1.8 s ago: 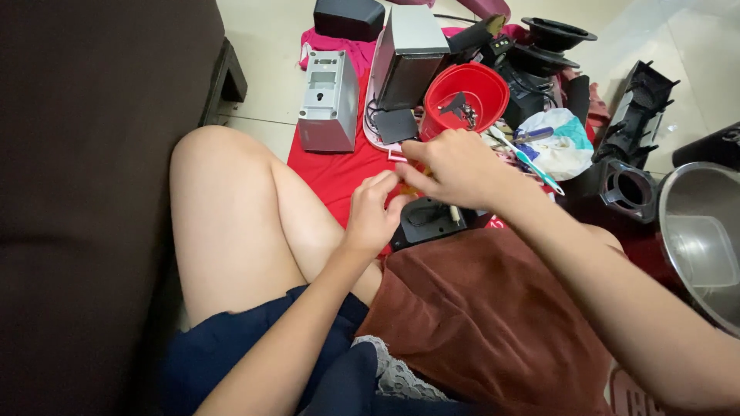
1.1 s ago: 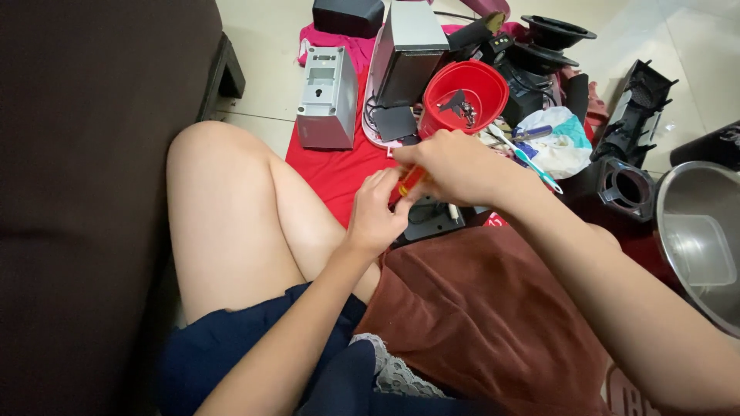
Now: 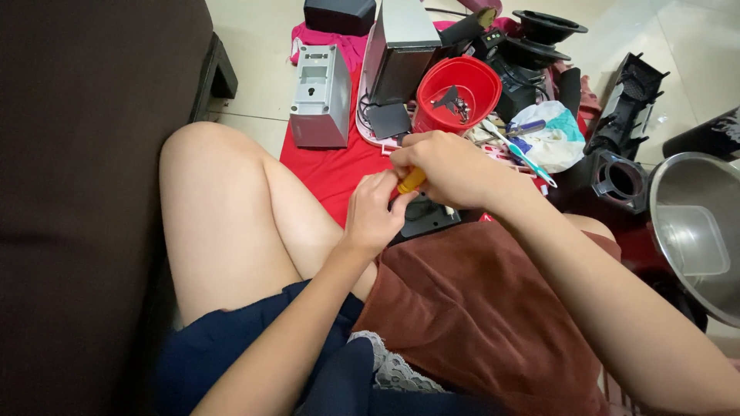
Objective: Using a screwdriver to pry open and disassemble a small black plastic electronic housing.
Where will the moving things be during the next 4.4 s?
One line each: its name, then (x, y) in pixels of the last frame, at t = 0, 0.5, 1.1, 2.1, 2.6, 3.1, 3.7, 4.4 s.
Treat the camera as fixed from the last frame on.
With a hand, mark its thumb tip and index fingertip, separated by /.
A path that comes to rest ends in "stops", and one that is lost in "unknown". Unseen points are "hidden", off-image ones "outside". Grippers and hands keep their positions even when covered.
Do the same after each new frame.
left hand: (419, 194)/(403, 188) (418, 197)/(395, 185) (411, 195)/(403, 181) (414, 191)/(401, 174) (423, 190)/(402, 173) (420, 193)/(402, 172) (420, 191)/(401, 176) (427, 190)/(411, 167)
right hand: (425, 190)/(405, 179) (399, 177)/(433, 169) (405, 193)/(418, 165) (395, 174)/(409, 159) (408, 170)/(426, 156) (409, 177)/(409, 163) (400, 180)/(426, 165) (417, 180)/(423, 162)

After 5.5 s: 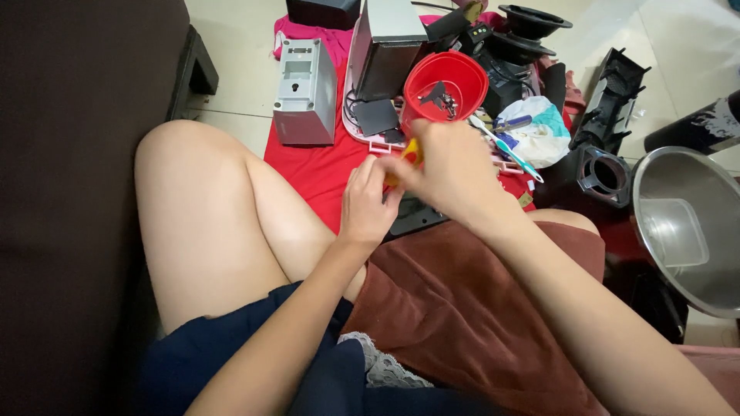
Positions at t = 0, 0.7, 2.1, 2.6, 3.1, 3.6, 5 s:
yellow-handled screwdriver: (401, 165) (404, 176) (406, 180) (408, 175) (438, 186) (477, 204) (482, 227)
left hand: (407, 186)/(392, 168) (416, 189)/(400, 171) (416, 190)/(405, 176) (401, 200)/(381, 182) (383, 221)/(369, 201) (368, 208)/(365, 205) (386, 195)/(371, 208)
right hand: (391, 166)/(418, 155) (398, 152)/(434, 153) (412, 173)/(420, 158) (382, 186)/(393, 174) (399, 191)/(408, 195) (440, 195)/(444, 203) (446, 214)/(449, 218)

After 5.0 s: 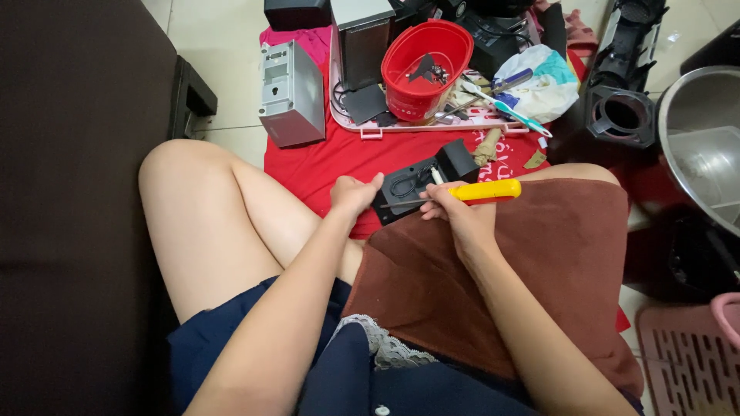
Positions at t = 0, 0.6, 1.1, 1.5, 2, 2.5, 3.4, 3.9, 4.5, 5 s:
yellow-handled screwdriver: (465, 193) (460, 197) (460, 196) (459, 196) (462, 195) (462, 192) (394, 164) (388, 147) (371, 148) (349, 155)
left hand: (380, 178)/(370, 194) (387, 180)/(366, 192) (387, 178)/(368, 190) (384, 181)/(372, 195) (391, 179)/(371, 182) (388, 180)/(370, 197) (367, 164)/(376, 184) (366, 167)/(374, 184) (370, 196)/(367, 179) (377, 182)/(367, 164)
right hand: (425, 187)/(430, 190) (425, 193)/(430, 193) (425, 192)/(429, 192) (425, 193)/(430, 191) (426, 191)/(431, 190) (425, 188)/(429, 191) (369, 169)/(377, 170) (365, 163)/(384, 157) (358, 129)/(391, 121) (354, 169)/(352, 161)

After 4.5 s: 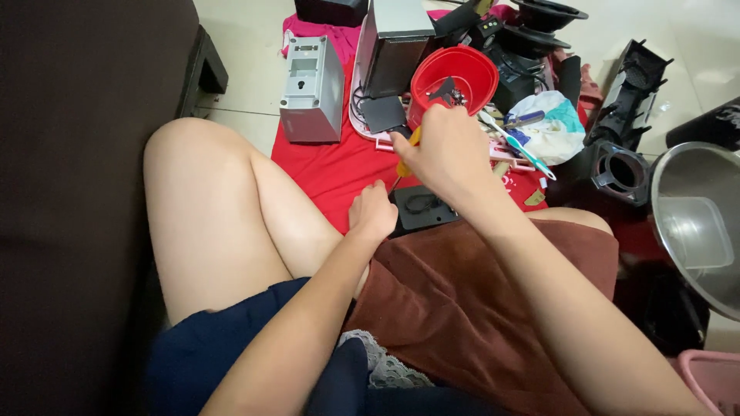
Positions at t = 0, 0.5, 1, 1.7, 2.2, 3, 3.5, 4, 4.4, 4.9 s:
yellow-handled screwdriver: (405, 161) (386, 164) (404, 167) (405, 165) (409, 166) (405, 171) (405, 171) (434, 160) (457, 165) (502, 217)
small black plastic speaker housing: (423, 208) (420, 209) (422, 210) (425, 210) (426, 210) (426, 212) (426, 211) (425, 208) (426, 206) (436, 199)
left hand: (381, 206)/(378, 188) (396, 194)/(387, 174) (394, 184)/(398, 163) (415, 179)/(395, 167) (411, 178)/(401, 175) (416, 179)/(396, 176) (416, 178)/(400, 168) (396, 195)/(376, 183) (396, 194)/(385, 197) (394, 195)/(388, 200)
right hand: (396, 139)/(428, 138) (389, 178)/(387, 171) (386, 144)/(428, 154) (395, 141)/(431, 149) (406, 178)/(405, 162) (389, 158)/(423, 150) (396, 158)/(402, 147) (412, 166)/(424, 161) (434, 160)/(447, 162) (497, 208)/(507, 210)

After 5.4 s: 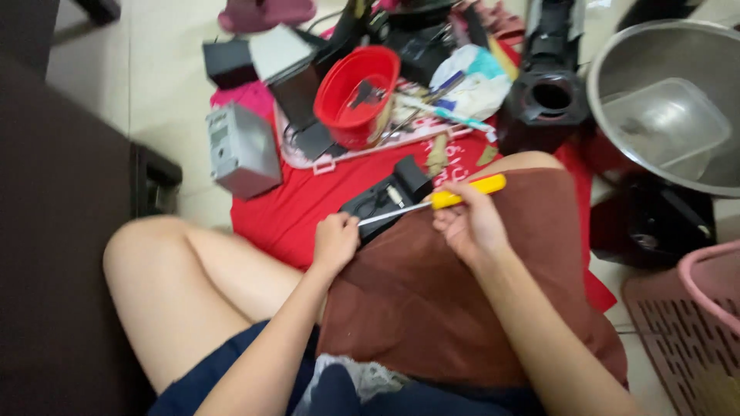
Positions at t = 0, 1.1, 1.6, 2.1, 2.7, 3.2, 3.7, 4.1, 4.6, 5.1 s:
yellow-handled screwdriver: (446, 199) (434, 204) (427, 203) (427, 203) (432, 204) (427, 205) stops
small black plastic speaker housing: (383, 203) (377, 209) (375, 206) (378, 204) (335, 222) (319, 233) (301, 234) stops
left hand: (352, 220)/(356, 233) (329, 222)/(313, 208) (366, 244)/(338, 203) (371, 241)/(346, 199) (322, 251)/(314, 192) (296, 262)/(300, 205) (355, 260)/(343, 199) stops
right hand: (443, 179)/(445, 184) (434, 187)/(433, 192) (428, 184)/(431, 189) stops

